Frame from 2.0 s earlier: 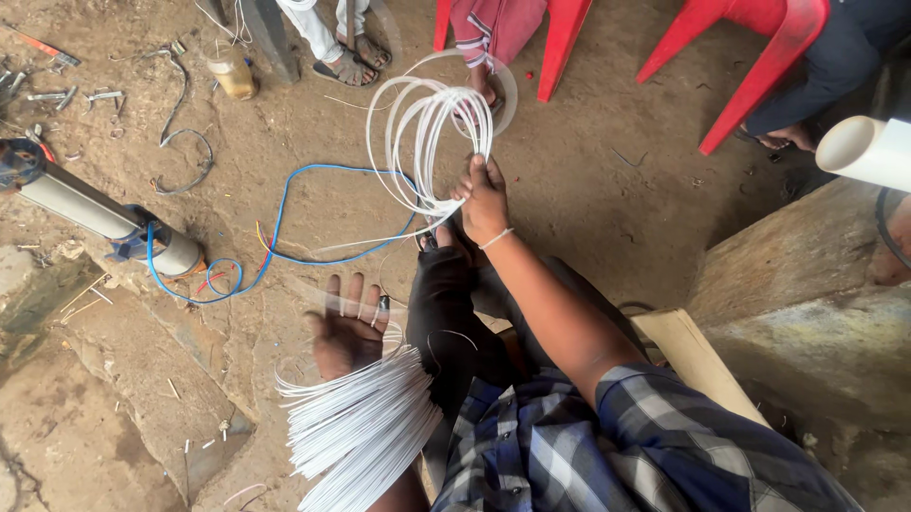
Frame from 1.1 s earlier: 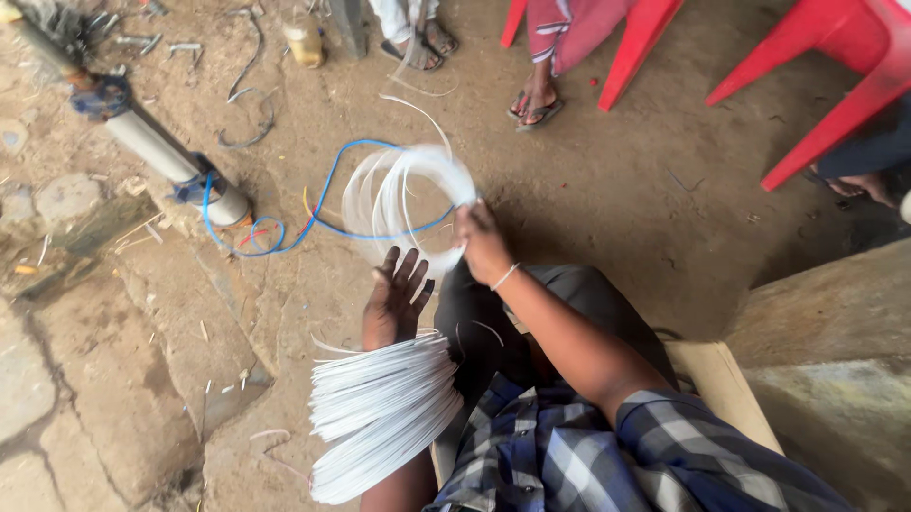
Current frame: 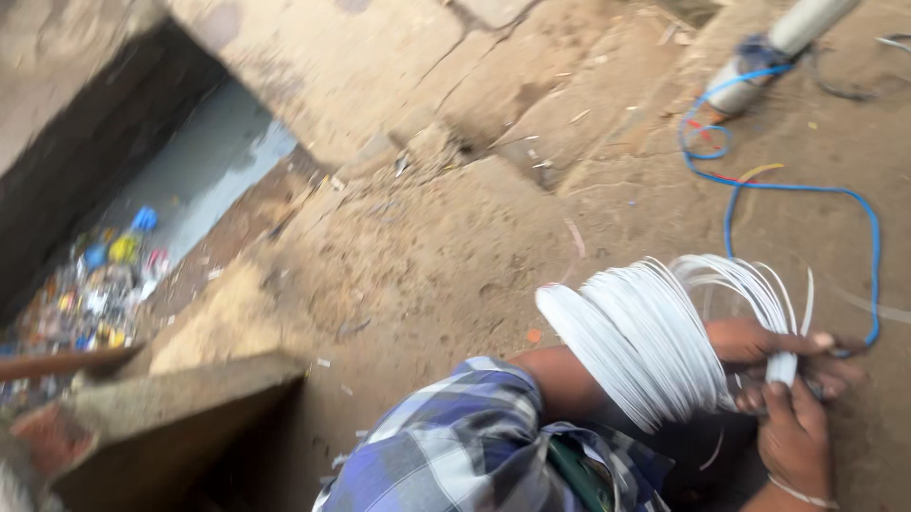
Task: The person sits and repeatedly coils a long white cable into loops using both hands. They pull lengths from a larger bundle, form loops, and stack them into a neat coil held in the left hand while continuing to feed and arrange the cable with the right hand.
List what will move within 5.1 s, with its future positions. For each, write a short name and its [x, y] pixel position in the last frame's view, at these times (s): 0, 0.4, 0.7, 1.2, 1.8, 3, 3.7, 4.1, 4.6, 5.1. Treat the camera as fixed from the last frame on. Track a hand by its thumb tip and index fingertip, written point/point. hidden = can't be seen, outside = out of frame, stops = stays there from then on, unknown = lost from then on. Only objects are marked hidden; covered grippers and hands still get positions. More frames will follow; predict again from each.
small white cable coil: [747, 313] [785, 313] [790, 319] [748, 308] [767, 312] [758, 324] outside [769, 329] [846, 325] [840, 334]
large white cable bundle: [636, 344] [640, 333] [632, 336] [634, 335] [658, 341] [628, 348] [616, 352] [627, 346] [637, 340] [628, 344]
left hand: [813, 344]/[840, 362] [808, 345]/[844, 349] [809, 349]/[847, 356] [807, 333]/[839, 349] [827, 342]/[861, 349] [808, 362]/[828, 367] [767, 296]/[828, 323] [806, 327]/[806, 344] [819, 322]/[838, 344] [813, 324]/[835, 352]
right hand: [767, 384]/[751, 373] [765, 380]/[744, 376] [760, 384]/[745, 385] [776, 368]/[787, 354] [769, 298]/[796, 277] [795, 382]/[781, 380] outside [815, 379]/[797, 384] [885, 385]/[863, 389] [867, 389]/[853, 384]

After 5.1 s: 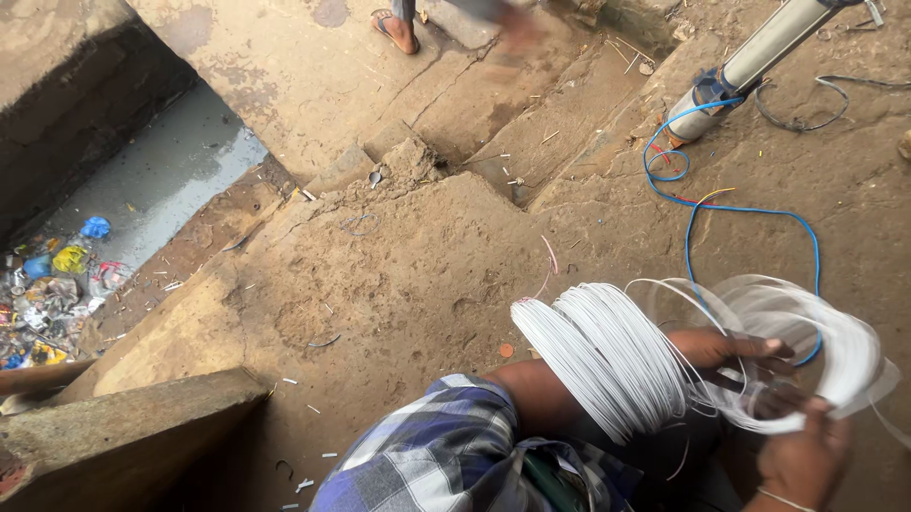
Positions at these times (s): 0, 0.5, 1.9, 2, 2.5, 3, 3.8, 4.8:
small white cable coil: [797, 348] [767, 351] [702, 340] [720, 344] [810, 362] [730, 332] [708, 344] outside
large white cable bundle: [601, 360] [603, 359] [600, 357] [601, 360] [600, 358] [603, 355] [601, 359] [579, 371]
left hand: [776, 339]/[795, 366] [776, 334]/[792, 366] [778, 356]/[789, 376] [781, 345]/[791, 366] [771, 331]/[791, 359] [782, 356]/[775, 377] [775, 346]/[784, 366] [711, 330]/[711, 305]
right hand: [823, 401]/[810, 397] [810, 391]/[797, 394] [740, 385]/[725, 389] [767, 384]/[755, 391] [821, 404]/[811, 400] [740, 377]/[729, 376] [739, 387]/[727, 373] outside

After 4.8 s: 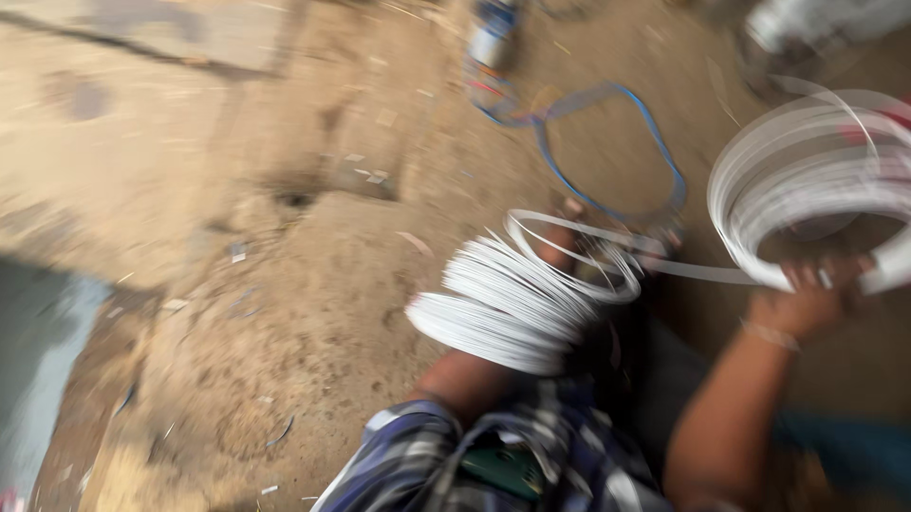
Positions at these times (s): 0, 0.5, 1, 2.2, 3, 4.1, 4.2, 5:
small white cable coil: [814, 192] [831, 213] [904, 154] [654, 248] [767, 211] [701, 194] [774, 188] [595, 256]
large white cable bundle: [505, 306] [506, 306] [512, 308] [523, 336] [512, 333] [511, 311] [511, 311] [526, 332]
left hand: [584, 208]/[576, 187] [597, 200]/[619, 188] [625, 240]/[666, 256] [617, 233]/[656, 251] [613, 241]/[644, 238] [651, 252]/[679, 242] [639, 250]/[664, 226] [629, 234]/[661, 238]
right hand: [869, 259]/[864, 248] [895, 282]/[884, 282] outside [658, 288]/[653, 268] [775, 258]/[758, 264] [744, 235]/[737, 238] [807, 238]/[797, 244] [634, 289]/[618, 286]

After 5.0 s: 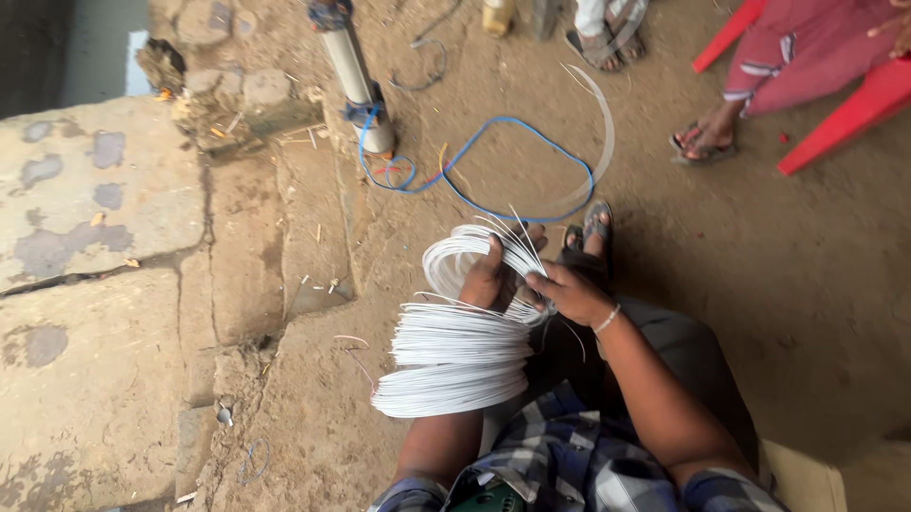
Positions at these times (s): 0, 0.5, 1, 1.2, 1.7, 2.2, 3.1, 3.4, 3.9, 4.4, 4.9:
small white cable coil: [484, 267] [479, 270] [474, 264] [482, 264] [491, 227] [489, 218] [482, 273] [502, 270] [530, 269] [601, 172] [707, 179]
large white cable bundle: [455, 358] [451, 358] [450, 355] [452, 356] [474, 320] [466, 318] [468, 373] [471, 379] [480, 377] [470, 371] [475, 377]
left hand: [492, 239]/[526, 228] [494, 242]/[511, 237] [507, 247]/[514, 227] [509, 245]/[517, 226] [527, 217]/[535, 201] [518, 210]/[530, 197] [530, 262]/[543, 249] [544, 267]/[554, 259] [563, 276]/[581, 279] [528, 253]/[553, 239] [479, 238]/[535, 223]
right hand: [530, 278]/[520, 282] [526, 282]/[521, 302] [522, 282]/[515, 301] [524, 281]/[523, 299] [543, 231]/[541, 252] [546, 224]/[549, 238] [535, 349]/[551, 286] [559, 289]/[561, 285] [560, 307]/[547, 319] [646, 193]/[637, 205] [734, 193]/[714, 199]

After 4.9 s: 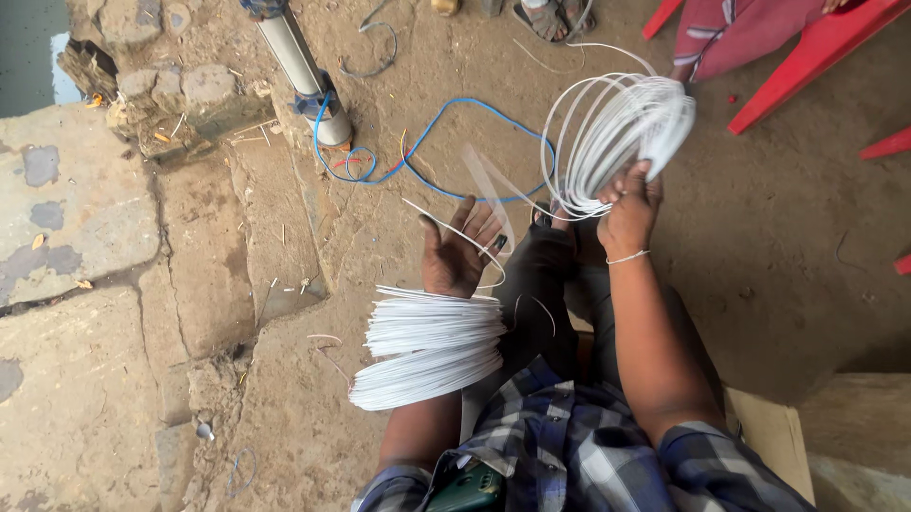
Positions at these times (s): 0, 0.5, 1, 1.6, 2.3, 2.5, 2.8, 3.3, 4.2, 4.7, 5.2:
small white cable coil: [623, 145] [465, 233] [466, 227] [617, 141] [458, 248] [475, 221] [564, 150] [482, 210] [448, 248] [569, 142] [492, 210]
left hand: [421, 218]/[475, 199] [471, 221]/[503, 214] [471, 222]/[499, 212] [422, 223]/[481, 203] [470, 222]/[495, 204] [457, 211]/[491, 199] [442, 218]/[487, 198] [459, 218]/[487, 203] [466, 218]/[495, 210] [459, 218]/[490, 210] [449, 238]/[479, 221]
right hand: [646, 156]/[631, 163] [492, 247]/[484, 236] [505, 228]/[503, 236] [631, 169]/[622, 173] [491, 251]/[495, 269] [518, 216]/[515, 229] [570, 174]/[560, 182] [512, 213]/[512, 209] [479, 258]/[471, 261] [583, 166]/[575, 174] [506, 257]/[498, 221]

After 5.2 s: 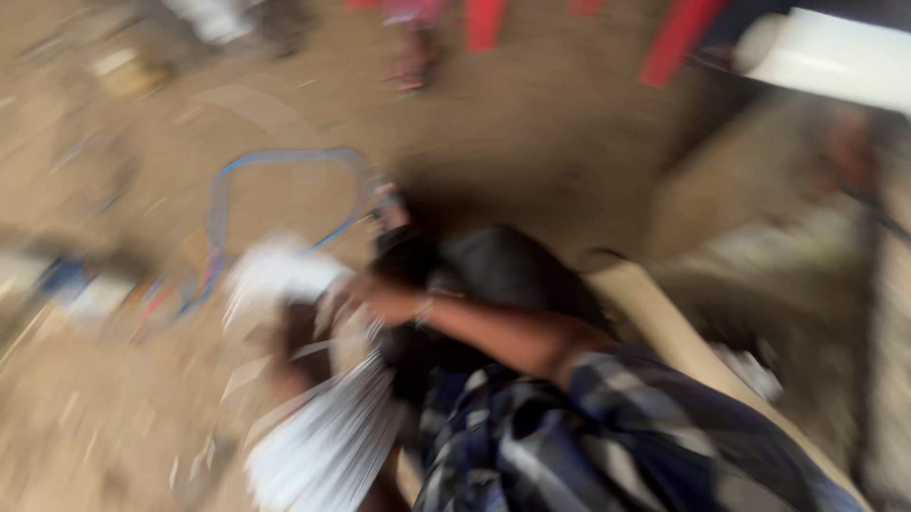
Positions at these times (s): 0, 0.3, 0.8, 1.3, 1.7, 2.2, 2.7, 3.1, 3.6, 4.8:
small white cable coil: [292, 284] [288, 335] [278, 337] [294, 245] [313, 214] [261, 350] [286, 225] [301, 232] [270, 333] [313, 201]
large white cable bundle: [327, 444] [357, 389] [326, 451] [320, 439] [323, 446] [308, 457] [321, 442] [319, 450] [318, 449] [323, 455]
left hand: [266, 346]/[294, 298] [257, 323]/[280, 288] [286, 316]/[324, 306] [257, 305]/[286, 272] [238, 326]/[280, 275] [258, 314]/[293, 280] [257, 307]/[287, 275] [235, 328]/[279, 275] [257, 305]/[293, 275] [234, 332]/[269, 294]
right hand: [339, 316]/[304, 293] [311, 353]/[314, 362] [331, 338]/[328, 345] [339, 235]/[346, 249] [340, 227]/[342, 237] [308, 332]/[325, 345] [327, 226]/[330, 233] [331, 237]/[329, 243] [312, 297]/[324, 305] [346, 200]/[346, 207]

